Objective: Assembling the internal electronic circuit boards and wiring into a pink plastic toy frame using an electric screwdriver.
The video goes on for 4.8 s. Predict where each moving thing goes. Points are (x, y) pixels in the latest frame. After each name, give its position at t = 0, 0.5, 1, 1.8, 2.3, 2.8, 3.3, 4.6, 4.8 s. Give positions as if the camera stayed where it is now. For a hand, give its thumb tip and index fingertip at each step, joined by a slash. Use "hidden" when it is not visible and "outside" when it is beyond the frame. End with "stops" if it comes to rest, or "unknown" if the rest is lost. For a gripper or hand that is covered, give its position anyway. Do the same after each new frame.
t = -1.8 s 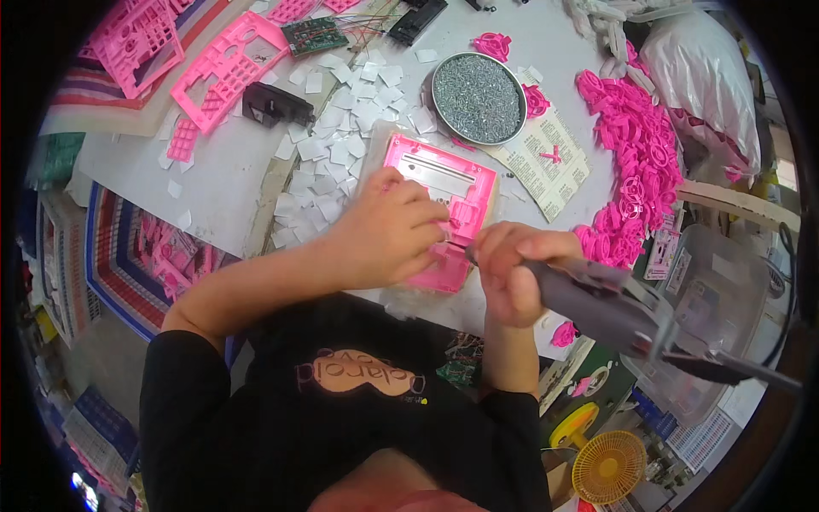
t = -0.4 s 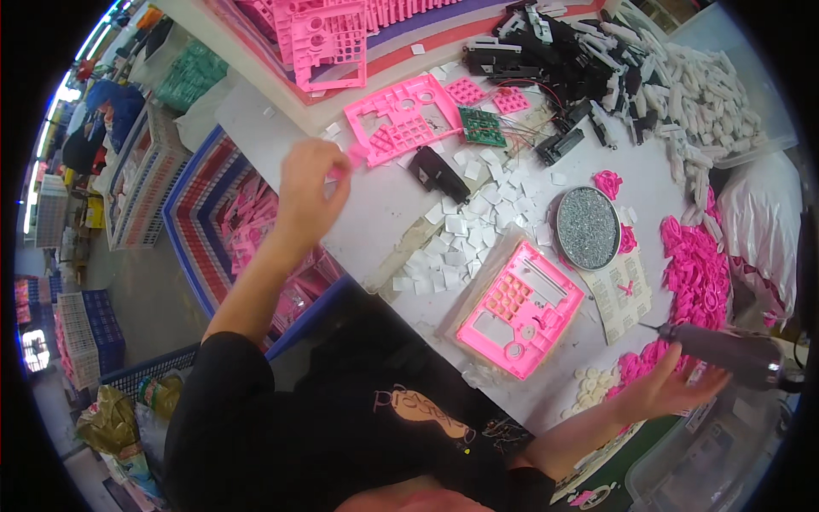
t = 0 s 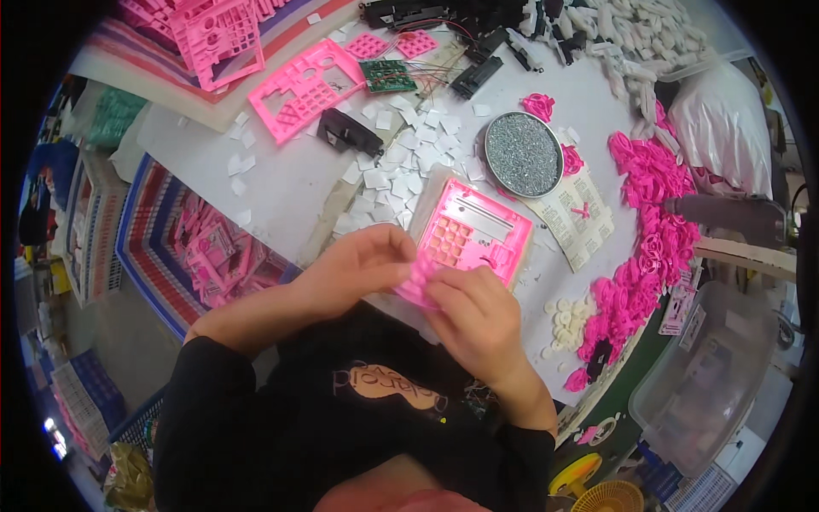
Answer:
pink button pad: (418, 275) (447, 242) stops
small wired circuit board: (388, 77) (388, 77) (395, 76) (438, 190) (396, 180) (394, 176) (420, 227) (460, 243) (463, 276)
left hand: (409, 272)/(411, 261) (421, 269)/(438, 248) (375, 91)/(375, 78) (418, 189)/(425, 158) (367, 202)/(403, 187) (356, 188)/(410, 175) (389, 238)/(411, 232) (393, 329)/(419, 290) (395, 345)/(425, 309)
right hand: (428, 297)/(430, 287) (461, 239)/(475, 226) (406, 304)/(444, 230) (454, 207)/(471, 188) (507, 203)/(477, 206) (427, 201)/(411, 183) (504, 322)/(487, 319) (465, 239)/(461, 217) (473, 268)/(467, 248)

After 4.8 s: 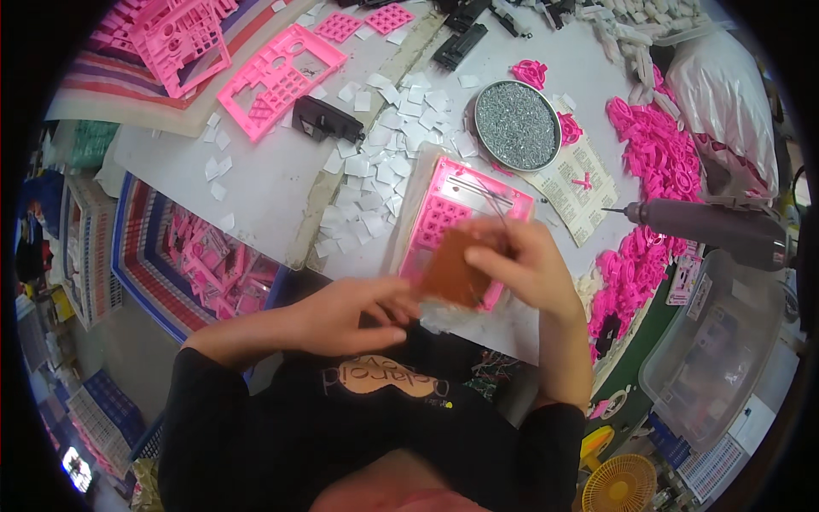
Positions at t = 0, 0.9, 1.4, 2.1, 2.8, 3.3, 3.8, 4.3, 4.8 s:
small wired circuit board: (458, 268) (450, 394) (429, 341) (433, 358) stops
left hand: (395, 339)/(423, 298) (348, 99)/(356, 90) (334, 141)/(340, 130) (362, 224)/(367, 209) (477, 358)/(495, 354) (458, 326)/(455, 316) (453, 331)/(451, 312) (451, 337)/(448, 319) (455, 339)/(453, 322)
right hand: (470, 252)/(463, 230) (453, 400)/(458, 396) (423, 370)/(430, 360) (472, 357)/(472, 360) (480, 353)/(482, 360) (485, 351)/(487, 353) (488, 343)/(491, 349) (498, 361)/(495, 361) (485, 350)/(489, 352)

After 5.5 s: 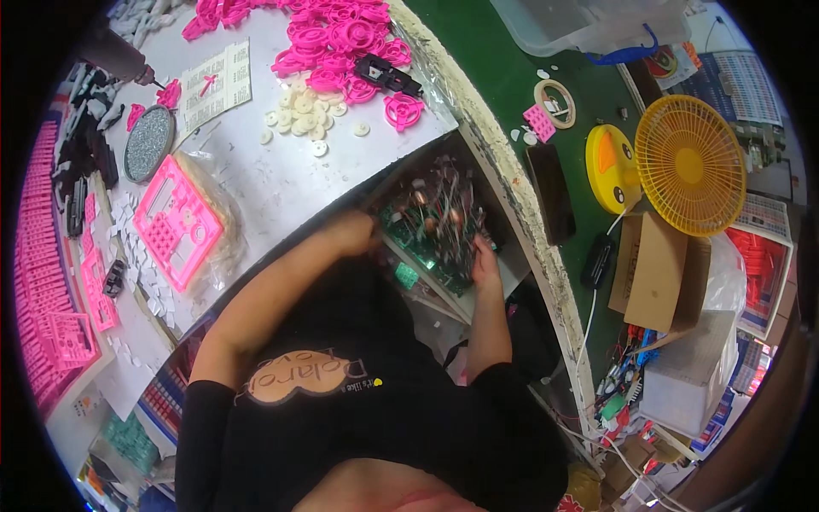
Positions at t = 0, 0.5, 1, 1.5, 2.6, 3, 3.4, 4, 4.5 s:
green wired circuit board panel: hidden hidden (390, 221) (375, 206) (385, 236) (352, 222) (117, 169) (91, 205) (105, 172)
green wired circuit board panel: (442, 237) (458, 243) (456, 232) (444, 203) (450, 264) (454, 280) (275, 173) (211, 120) (149, 151)
left hand: (379, 242)/(371, 233) (395, 230)/(392, 219) (388, 211)/(393, 209) (373, 197)/(379, 202) (373, 239)/(379, 223) (308, 252)/(331, 235) (78, 243)/(96, 212) (73, 270)/(70, 244) (79, 213)/(77, 189)
right hand: (472, 235)/(466, 230) (481, 260)/(474, 243) (460, 226)/(460, 224) (430, 207)/(446, 200) (446, 271)/(447, 257) (470, 309)/(467, 282) (332, 200)/(324, 170) (243, 100)/(242, 100) (89, 184)/(93, 168)

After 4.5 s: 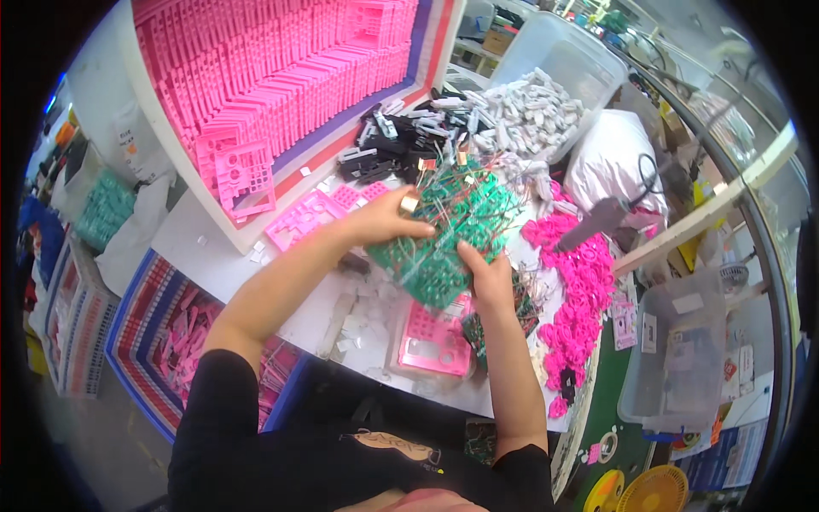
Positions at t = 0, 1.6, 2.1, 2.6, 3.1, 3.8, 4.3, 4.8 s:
green wired circuit board panel: (445, 234) (399, 175) (399, 175) (399, 175) (399, 175) hidden hidden hidden
green wired circuit board panel: (509, 311) (519, 310) (514, 326) (520, 378) (522, 303) (402, 177) (426, 196) (426, 196)
left hand: (428, 230)/(427, 204) (492, 301)/(496, 258) (500, 305)/(500, 298) (511, 370)/(512, 339) (496, 305)/(508, 250) (387, 148)/(390, 134) (370, 246)/(386, 224) (368, 290)/(383, 278)
right hand: (461, 245)/(461, 233) (512, 344)/(526, 333) (522, 348)/(529, 333) (525, 392)/(524, 377) (510, 324)/(517, 316) (412, 202)/(410, 196) (472, 496)/(470, 494) (462, 434)/(468, 440)

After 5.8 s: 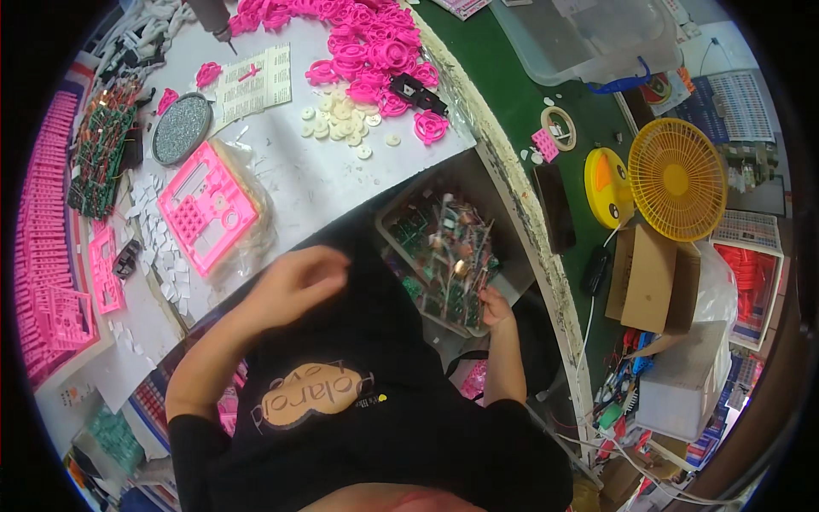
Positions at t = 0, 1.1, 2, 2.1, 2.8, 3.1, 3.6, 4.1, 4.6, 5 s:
green wired circuit board panel: (457, 266) (119, 135) (135, 143) (127, 143) (106, 162) stops
green wired circuit board panel: hidden hidden hidden hidden (445, 241) (445, 238) (448, 236) (464, 258) (460, 253) (443, 263)
left hand: (338, 285)/(343, 265) (93, 156)/(73, 137) (123, 144)/(101, 121) (127, 158)/(101, 132) (118, 211)/(97, 180) (126, 236)/(106, 208) (128, 250)/(112, 224) (145, 248)/(139, 221) (319, 277)/(328, 245) (441, 246)/(439, 231)
right hand: (478, 292)/(468, 280) (106, 175)/(113, 158) (179, 228)/(172, 215) (224, 255)/(211, 246) (434, 242)/(443, 248) (428, 236)/(445, 236) (415, 220)/(433, 222) (477, 266)/(479, 258) (485, 267)/(487, 257) (458, 285)/(454, 255)

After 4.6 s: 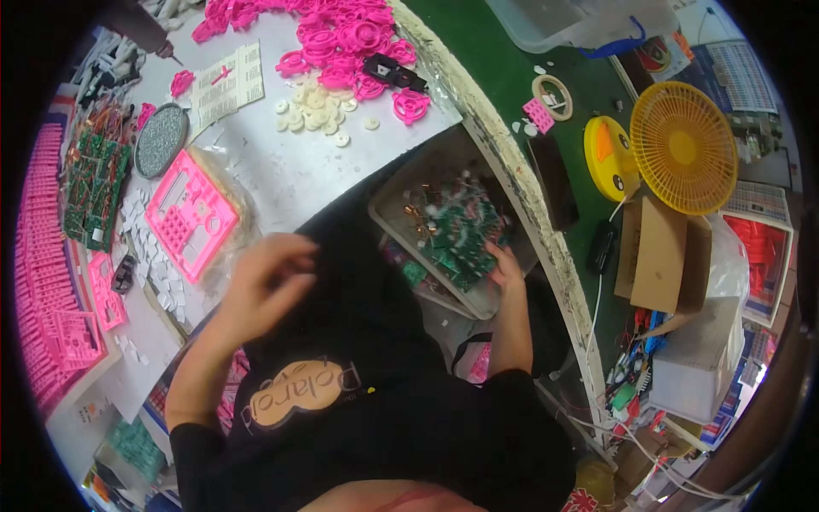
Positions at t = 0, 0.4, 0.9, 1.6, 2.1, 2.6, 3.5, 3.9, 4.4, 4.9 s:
green wired circuit board panel: (461, 234) (438, 247) (405, 243) (103, 167) (100, 179) (91, 190) stops
small wired circuit board: hidden hidden hidden hidden hidden hidden (113, 223) (108, 222) (89, 273) (105, 247)
left hand: (304, 274)/(310, 241) (433, 231)/(432, 214) (386, 257)/(381, 211) (100, 183)/(90, 158) (89, 183)/(76, 159) (66, 232)/(59, 235) (102, 215)/(100, 233) (102, 217)/(96, 234) (79, 277)/(84, 270) (121, 263)/(106, 279)
right hand: (487, 247)/(489, 237) (456, 270)/(451, 237) (440, 267)/(428, 225) (112, 184)/(114, 169) (110, 188)/(130, 197) (121, 209)/(137, 213) (215, 164)/(214, 163) (191, 182)/(188, 182) (185, 188)/(187, 191) (110, 234)/(114, 240)

